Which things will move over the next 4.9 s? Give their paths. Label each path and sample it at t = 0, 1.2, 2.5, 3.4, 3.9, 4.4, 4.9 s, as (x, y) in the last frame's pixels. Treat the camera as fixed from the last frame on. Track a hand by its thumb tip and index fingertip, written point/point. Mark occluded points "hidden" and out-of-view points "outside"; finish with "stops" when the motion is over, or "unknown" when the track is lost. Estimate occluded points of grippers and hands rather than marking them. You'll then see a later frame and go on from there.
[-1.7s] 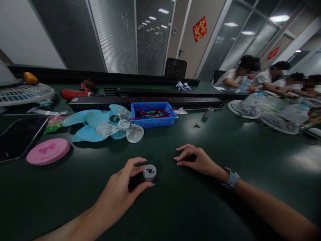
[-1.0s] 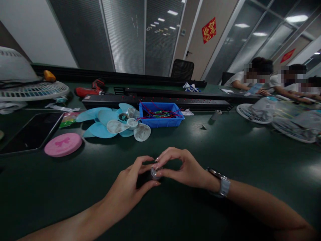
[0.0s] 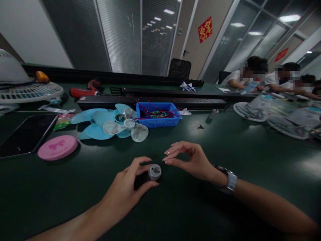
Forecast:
left hand: (154, 182)/(152, 161) (155, 182)/(153, 162) (155, 181)/(149, 155) (155, 180)/(148, 154) (154, 181)/(148, 155) (155, 181)/(152, 158) (155, 183)/(158, 162)
right hand: (166, 167)/(166, 159) (181, 166)/(177, 160) (153, 177)/(152, 166) (156, 181)/(152, 167) (161, 170)/(163, 162) (181, 164)/(179, 157) (179, 165)/(178, 159)

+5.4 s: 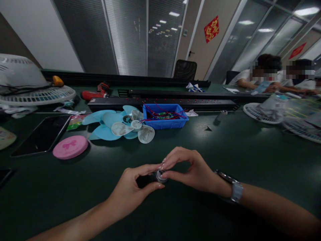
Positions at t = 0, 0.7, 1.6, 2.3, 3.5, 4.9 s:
left hand: (163, 185)/(166, 167) (163, 186)/(166, 168) (162, 184)/(165, 165) (163, 185)/(167, 166) (161, 184)/(169, 167) (145, 169)/(151, 164)
right hand: (165, 179)/(162, 171) (162, 181)/(159, 171) (188, 171)/(186, 164) (164, 179)/(164, 172) (161, 191)/(156, 171) (160, 193)/(157, 173)

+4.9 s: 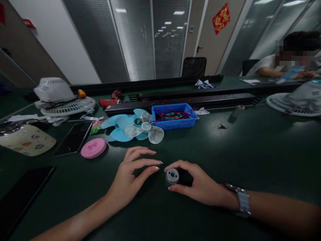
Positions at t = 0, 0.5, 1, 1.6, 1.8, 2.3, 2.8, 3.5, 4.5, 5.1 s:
left hand: (155, 168)/(161, 164) (146, 171)/(150, 158) (169, 172)/(171, 166) (174, 174)/(174, 159) (175, 177)/(175, 151) (176, 177)/(175, 166) (163, 165)/(154, 152) (150, 166)/(150, 156) (171, 172)/(171, 167) (173, 174)/(173, 161)

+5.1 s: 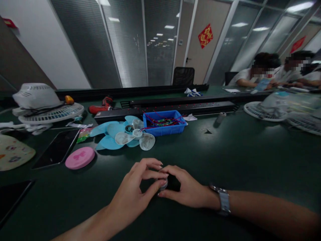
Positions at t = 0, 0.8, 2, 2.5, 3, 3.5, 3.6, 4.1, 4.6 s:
small cylindrical metal motor: (163, 184) (159, 181) hidden (156, 178) (157, 180) stops
left hand: (162, 179)/(162, 167) (155, 179)/(157, 166) unknown
right hand: (160, 198)/(158, 177) (163, 189)/(158, 176) (185, 177)/(179, 170) (183, 175)/(176, 170) (186, 174)/(183, 176) (186, 174)/(185, 176) (185, 172)/(186, 175) (180, 173)/(174, 174) (161, 181)/(153, 187)

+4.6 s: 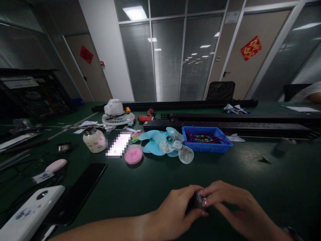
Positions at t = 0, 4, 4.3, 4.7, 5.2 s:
left hand: (208, 216)/(209, 194) (209, 220)/(208, 194) (209, 220)/(208, 195) (210, 221)/(208, 195) (202, 223)/(211, 190)

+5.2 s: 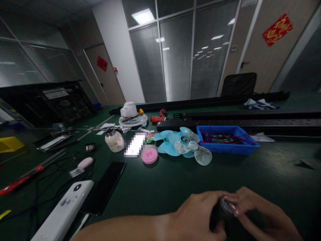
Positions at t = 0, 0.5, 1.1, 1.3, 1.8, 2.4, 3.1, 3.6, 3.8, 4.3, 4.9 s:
small cylindrical metal motor: (225, 208) (225, 209) (227, 214) (226, 215) (220, 210) (219, 209) stops
left hand: (228, 231)/(236, 196) (229, 232)/(239, 199) (239, 238)/(241, 207) (237, 237)/(237, 204) (228, 228)/(226, 203) (225, 224)/(226, 198) (148, 144)/(141, 140) (145, 142)/(140, 136) (145, 140)/(138, 133) (210, 194)/(213, 181) (226, 217)/(211, 181)
right hand: (236, 212)/(236, 217) (236, 212)/(236, 215) (230, 210)/(237, 216) (237, 221)/(238, 222) (256, 213)/(254, 208) (256, 218)/(251, 213) (254, 216)/(251, 213) (254, 215)/(252, 214) (253, 213)/(252, 214) (255, 214)/(253, 214) (231, 214)/(228, 213)

